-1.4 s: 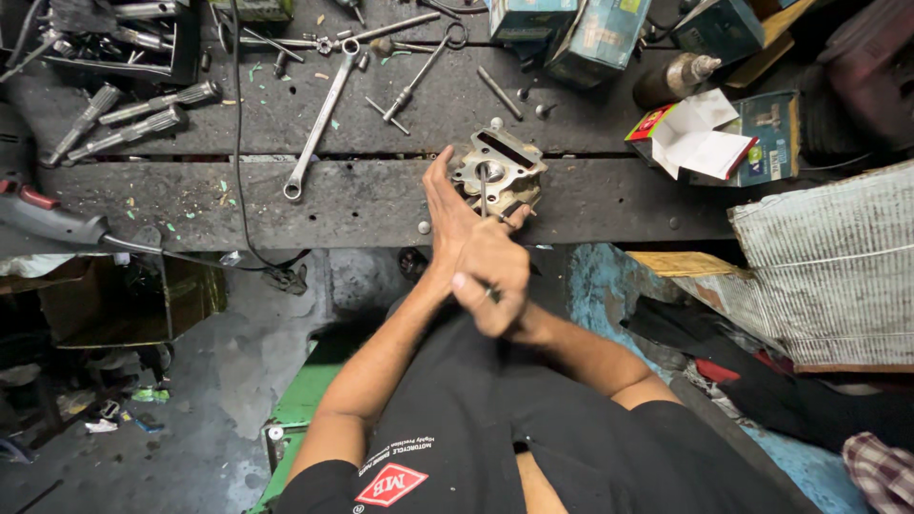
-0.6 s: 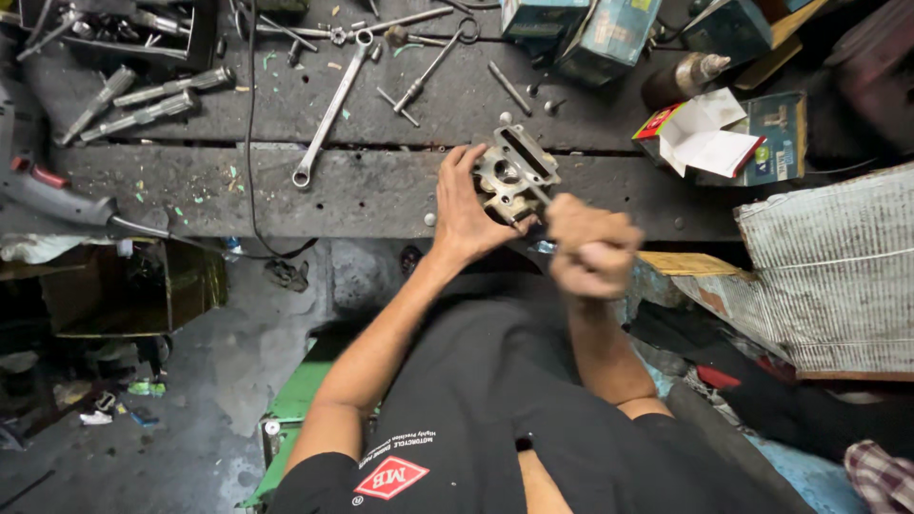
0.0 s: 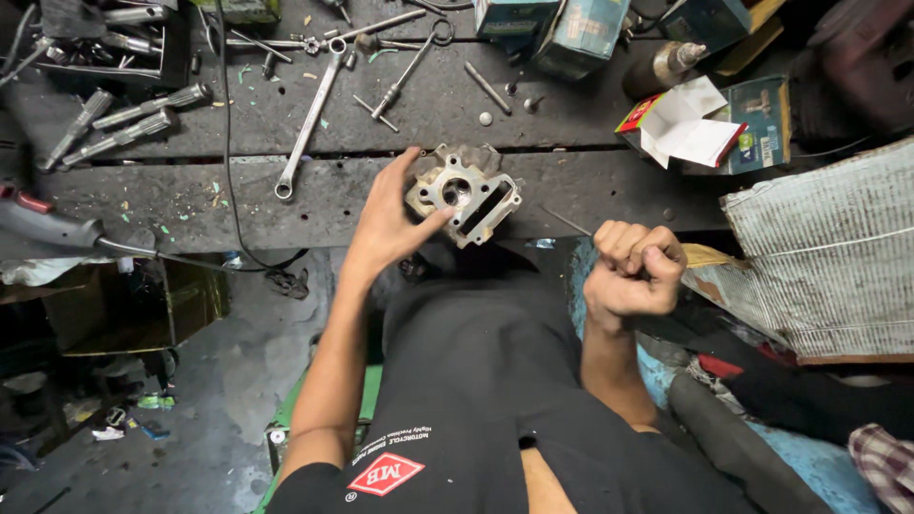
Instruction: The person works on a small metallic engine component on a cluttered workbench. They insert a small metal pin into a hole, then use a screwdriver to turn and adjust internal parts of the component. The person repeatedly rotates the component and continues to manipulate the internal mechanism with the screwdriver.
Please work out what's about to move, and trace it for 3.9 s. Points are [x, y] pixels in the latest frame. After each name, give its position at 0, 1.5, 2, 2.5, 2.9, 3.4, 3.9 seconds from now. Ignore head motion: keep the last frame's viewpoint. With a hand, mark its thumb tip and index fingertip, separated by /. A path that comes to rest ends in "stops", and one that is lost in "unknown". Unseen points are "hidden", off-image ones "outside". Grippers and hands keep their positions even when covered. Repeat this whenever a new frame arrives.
metal engine cylinder head: [466, 194] [477, 180] [479, 178] [479, 177] [480, 177] [477, 180] [492, 197]
green-handled screwdriver: [594, 238] [496, 191] [491, 188] [511, 204] [498, 192] [508, 195] [534, 263]
left hand: [451, 215]/[413, 150] [490, 207]/[434, 160] [496, 209]/[431, 158] [496, 208]/[429, 158] [498, 208]/[430, 155] [498, 211]/[416, 157] [505, 224]/[433, 168]
right hand: [655, 251]/[643, 268] [543, 203]/[545, 212] [554, 204]/[538, 215] [614, 228]/[581, 226] [555, 239]/[530, 238] [583, 239]/[564, 229] [595, 342]/[557, 329]

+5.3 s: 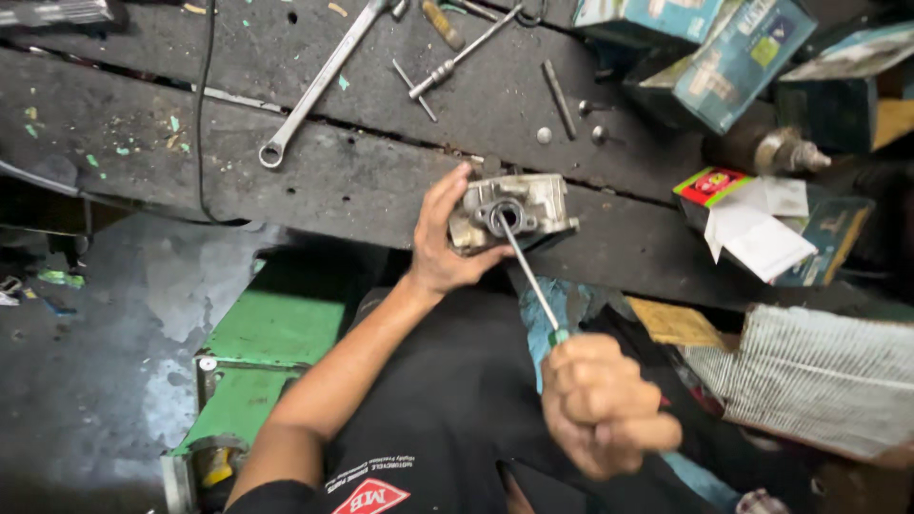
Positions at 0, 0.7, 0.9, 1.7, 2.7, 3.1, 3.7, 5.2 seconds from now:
metal engine cylinder head: [514, 213] [518, 207] [516, 210] [518, 207] [523, 192] [524, 214] [510, 173] [524, 200]
green-handled screwdriver: [557, 333] [576, 347] [560, 333] [547, 321] [659, 347] [682, 335] [689, 305] [543, 287]
left hand: [515, 249]/[462, 179] [514, 247]/[449, 173] [513, 246]/[450, 173] [513, 243]/[448, 172] [505, 237]/[454, 157] [510, 226]/[554, 158] [608, 240]/[597, 164] [545, 220]/[566, 201]
right hand: [617, 441]/[607, 427] [652, 466]/[628, 445] [644, 435]/[625, 420] [598, 417]/[578, 393] [819, 473]/[773, 436] [701, 311]/[702, 291] [752, 331]/[768, 333] [531, 277]/[541, 269]

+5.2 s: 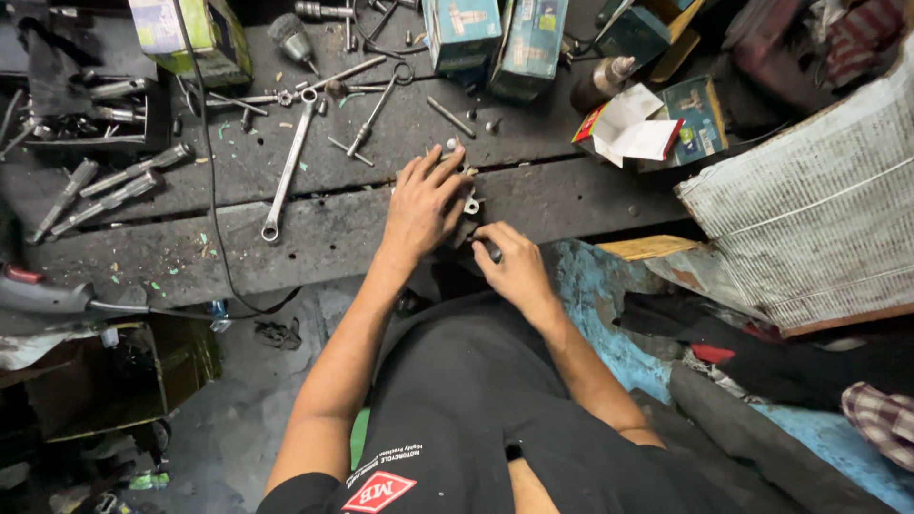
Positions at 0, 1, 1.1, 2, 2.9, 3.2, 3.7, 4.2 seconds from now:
metal engine cylinder head: [451, 204] [428, 196] [430, 195] [436, 195] [446, 202] [445, 192] [450, 196] [458, 223]
green-handled screwdriver: [490, 250] [511, 278] [512, 282] [590, 337] [549, 296] [555, 288] [597, 288] [571, 197]
left hand: [462, 200]/[465, 179] [478, 192]/[470, 176] [479, 193]/[471, 179] [488, 209]/[489, 189] [411, 340]/[415, 304] [451, 268]/[467, 232] [449, 237]/[442, 188] [465, 246]/[443, 206]
right hand: [477, 246]/[480, 237] [489, 249]/[483, 258] [497, 254]/[490, 263] [596, 319]/[587, 334] [528, 283]/[522, 274] [533, 274]/[527, 265] [582, 275]/[578, 262] [614, 199]/[572, 193]

